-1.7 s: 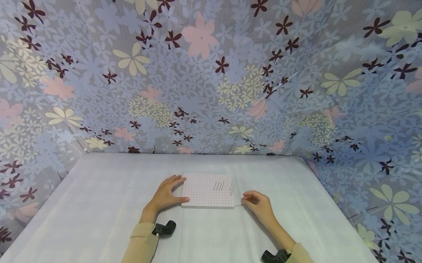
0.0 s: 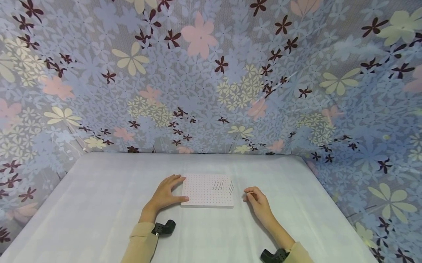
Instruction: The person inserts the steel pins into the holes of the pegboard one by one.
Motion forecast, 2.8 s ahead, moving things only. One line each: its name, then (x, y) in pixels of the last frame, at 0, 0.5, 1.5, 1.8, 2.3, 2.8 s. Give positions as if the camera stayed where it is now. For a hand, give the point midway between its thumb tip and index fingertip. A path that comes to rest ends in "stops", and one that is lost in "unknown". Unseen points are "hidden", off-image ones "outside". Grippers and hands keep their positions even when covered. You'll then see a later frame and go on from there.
thin steel pin: (245, 193) (243, 194) (234, 195) (232, 194) (231, 195) hidden
right hand: (250, 191) (255, 187) (241, 189) (239, 190) (237, 192) unknown

